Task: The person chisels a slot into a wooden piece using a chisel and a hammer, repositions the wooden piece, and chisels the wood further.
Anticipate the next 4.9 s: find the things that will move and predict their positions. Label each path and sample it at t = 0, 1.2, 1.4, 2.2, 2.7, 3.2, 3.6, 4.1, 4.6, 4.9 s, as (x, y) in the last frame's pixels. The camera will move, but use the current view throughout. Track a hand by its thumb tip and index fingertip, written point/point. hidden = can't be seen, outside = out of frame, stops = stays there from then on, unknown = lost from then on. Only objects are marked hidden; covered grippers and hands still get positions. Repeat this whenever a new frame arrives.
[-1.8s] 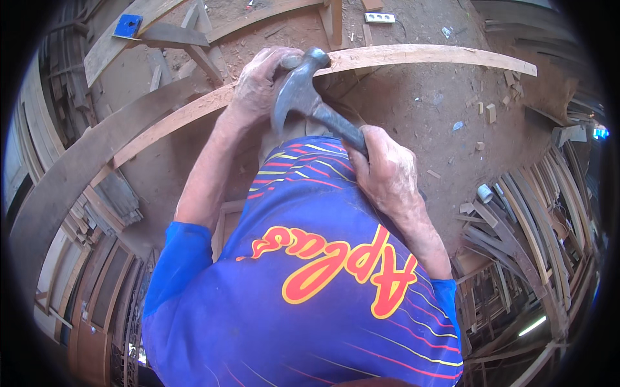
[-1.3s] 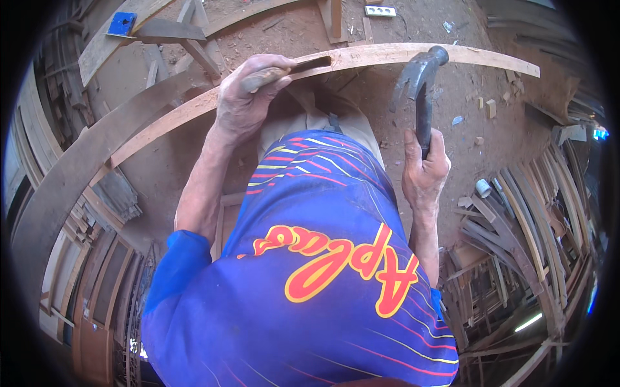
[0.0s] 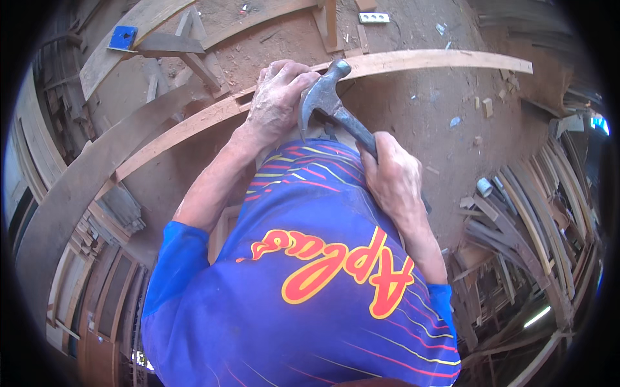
claw hammer with dark handle: (344, 118) (405, 110) (397, 111) (323, 169) (395, 99) (394, 103) (384, 100) (376, 103) stops
wide-blade chisel with gray handle: hidden (262, 96) (258, 102) (280, 100) (266, 93) (247, 82) (171, 54) (207, 94) (250, 141) (250, 128)
left hand: (309, 97)/(321, 79) (265, 105)/(266, 89) (265, 113)/(266, 95) (281, 104)/(290, 88) (271, 99)/(273, 86) (255, 85)/(255, 65) (181, 41)/(180, 31) (170, 58)/(167, 50) (255, 160)/(261, 141) (251, 144)/(260, 127)
right hand: (365, 159)/(375, 150) (396, 136)/(400, 138) (391, 139)/(397, 137) (345, 167)/(354, 152) (387, 129)/(392, 129) (389, 131)/(394, 132) (382, 131)/(391, 128) (378, 127)/(382, 121) stops

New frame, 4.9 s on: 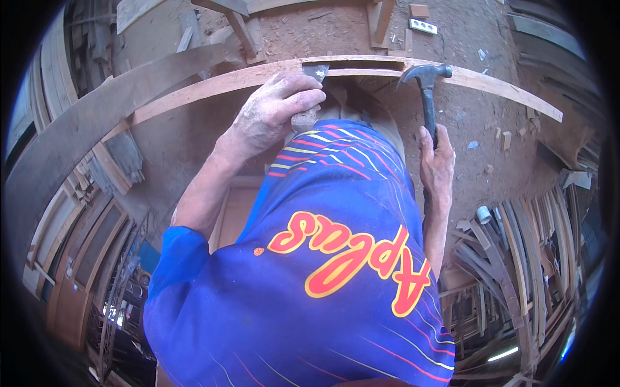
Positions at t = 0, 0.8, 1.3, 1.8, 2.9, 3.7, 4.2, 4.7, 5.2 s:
claw hammer with dark handle: (428, 106) (348, 183) (354, 137) (337, 157) (434, 123) (413, 125) (341, 133) (332, 138) (344, 118)
wide-blade chisel with gray handle: (309, 97) (314, 93) hidden hidden (275, 49) (310, 94) (309, 75) hidden hidden
left hand: (303, 114)/(322, 98) (305, 106)/(326, 93) (311, 102)/(325, 85) (313, 95)/(324, 72) (279, 57)/(288, 45) (312, 109)/(323, 99) (302, 92)/(304, 69) (304, 96)/(314, 81) (313, 86)/(322, 75)
right hand: (424, 130)/(427, 130) (372, 187)/(385, 174) (367, 167)/(384, 157) (362, 165)/(381, 158) (422, 149)/(422, 150) (406, 150)/(413, 148) (357, 163)/(374, 151) (344, 163)/(366, 157) (353, 144)/(374, 139)

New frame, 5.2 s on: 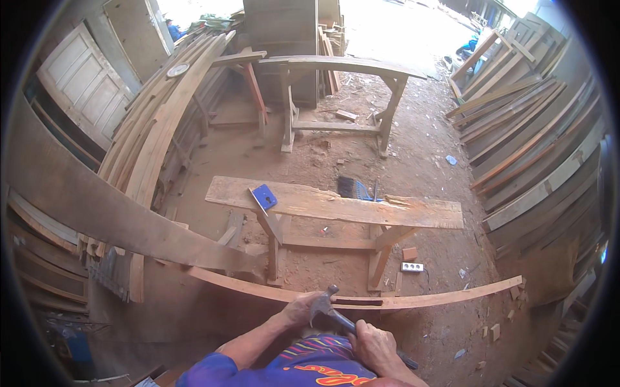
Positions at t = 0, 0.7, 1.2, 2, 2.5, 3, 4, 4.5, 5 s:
claw hammer with dark handle: (342, 321) (345, 316) (388, 313) (403, 294) (404, 295) (359, 341) (344, 333) (348, 337) (339, 340)
wide-blade chisel with gray handle: hidden hidden (327, 305) (370, 330) (341, 320) (336, 311) (333, 303) (339, 306) hidden
left hand: (324, 304)/(330, 298) (328, 307)/(331, 295) (332, 309)/(337, 302) (370, 344)/(379, 338) (341, 333)/(351, 325) (335, 325)/(343, 314) (323, 303)/(331, 301) (332, 326)/(342, 313) (333, 312)/(342, 305)
right hand: (346, 337)/(360, 334) (347, 331)/(362, 331) (384, 325)/(387, 328) (397, 307)/(400, 314) (398, 307)/(401, 311) (364, 349)/(374, 341) (350, 347)/(364, 343) stops

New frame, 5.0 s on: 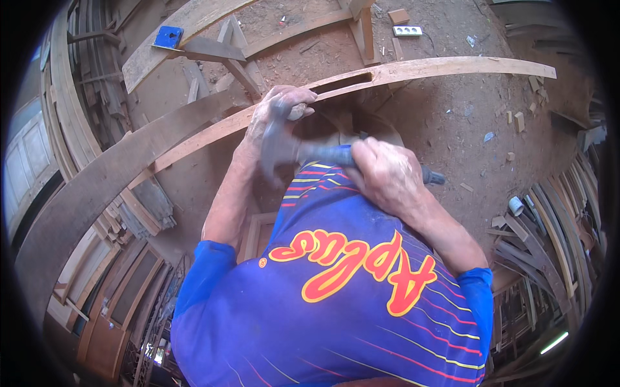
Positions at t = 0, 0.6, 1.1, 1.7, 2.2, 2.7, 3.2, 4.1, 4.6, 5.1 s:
claw hammer with dark handle: (325, 154) (320, 126) (330, 121) (342, 115) (427, 99) (403, 110) (393, 117) hidden hidden hidden
wide-blade chisel with gray handle: hidden hidden (313, 96) (268, 81) (217, 67) (217, 62) (201, 7) (215, 3) (208, 5) (208, 5)
wooden door with slot in its edge: (378, 75) (378, 75) (378, 75) (378, 75) (378, 75) (378, 75) (378, 75) (378, 75) (395, 77) (423, 67)
left hand: (306, 114)/(312, 99) (299, 110)/(306, 95) (318, 117)/(322, 99) (311, 102)/(317, 87) (216, 74)/(211, 64) (213, 58)/(213, 50) (216, 9)/outside (245, 9)/outside (459, 97)/(463, 64) (446, 63)/(438, 43)
right hand: (347, 163)/(362, 154) (342, 147)/(360, 140) unknown

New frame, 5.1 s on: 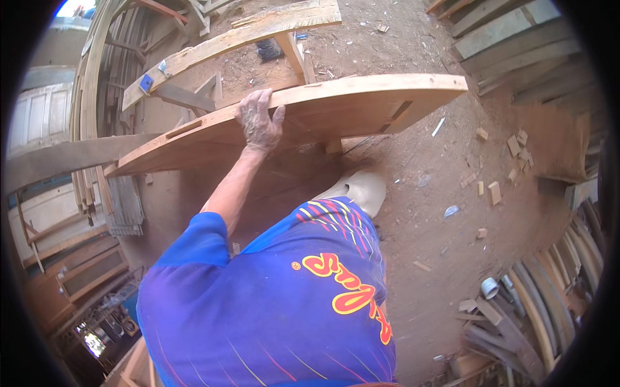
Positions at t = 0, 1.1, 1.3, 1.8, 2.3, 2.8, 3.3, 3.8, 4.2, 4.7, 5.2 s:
claw hammer with dark handle: hidden (484, 103) (477, 68) (424, 7) outside (299, 35) (301, 44) (319, 8) outside (402, 18) (542, 135)
narrow chisel with brown wooden handle: (299, 37) (299, 37) (299, 37) (299, 37) (299, 37) (299, 37) (301, 40) (318, 14) (339, 18) (389, 31) (519, 151)
wooden door with slot in its edge: (281, 116) (315, 136) (315, 135) (310, 135) (289, 135) (257, 141) (272, 175) (299, 118) (276, 123) stops
left hand: (284, 107)/(269, 90) (286, 103)/(256, 131) (287, 114)/(258, 140) (297, 111)/(271, 131) (312, 128)/(292, 154) (334, 141)/(318, 181) (367, 184)/(371, 238) (330, 129)/(321, 155) (475, 129)/(463, 148) (464, 45)/(449, 50) (519, 144)/(505, 172)
right hand: (385, 250)/(389, 255) (489, 107)/(492, 112) (483, 74)/(486, 76) (429, 14)/(433, 18) outside (302, 33)/(298, 36) (299, 49)/(294, 54) (319, 10)/(313, 13) outside (399, 20)/(383, 22) (531, 145)/(539, 174)

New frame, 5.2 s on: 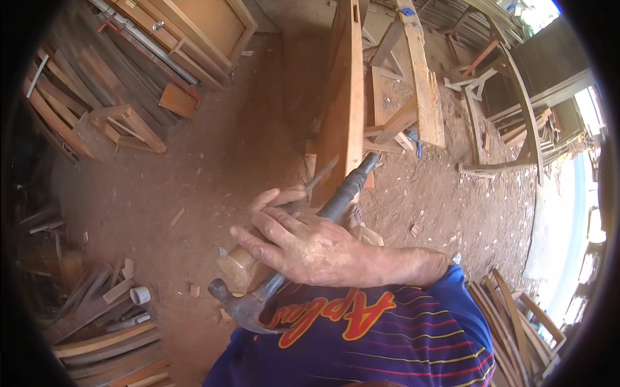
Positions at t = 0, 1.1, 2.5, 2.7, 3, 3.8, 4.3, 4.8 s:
claw hammer with dark handle: (291, 261) (337, 93) (323, 94) (322, 88) (339, 89) (346, 40) (357, 36) outside
narrow chisel with brown wooden handle: (276, 227) (207, 202) (251, 50) (260, 35) (305, 5) outside (348, 3) (359, 7)
left hand: (285, 216)/(260, 186) (210, 203)/(205, 205) (248, 57)/(247, 56) (258, 41)/(262, 40) (304, 15)/(313, 12) (333, 3)/outside (340, 9)/(353, 3) (351, 13)/(365, 5)
right hand: (281, 243)/(246, 219) (323, 94)/(324, 95) (324, 88)/(315, 100) (325, 78)/(311, 97) (342, 82)/(342, 96) (346, 36)/(352, 47) (351, 33)/(356, 40) outside

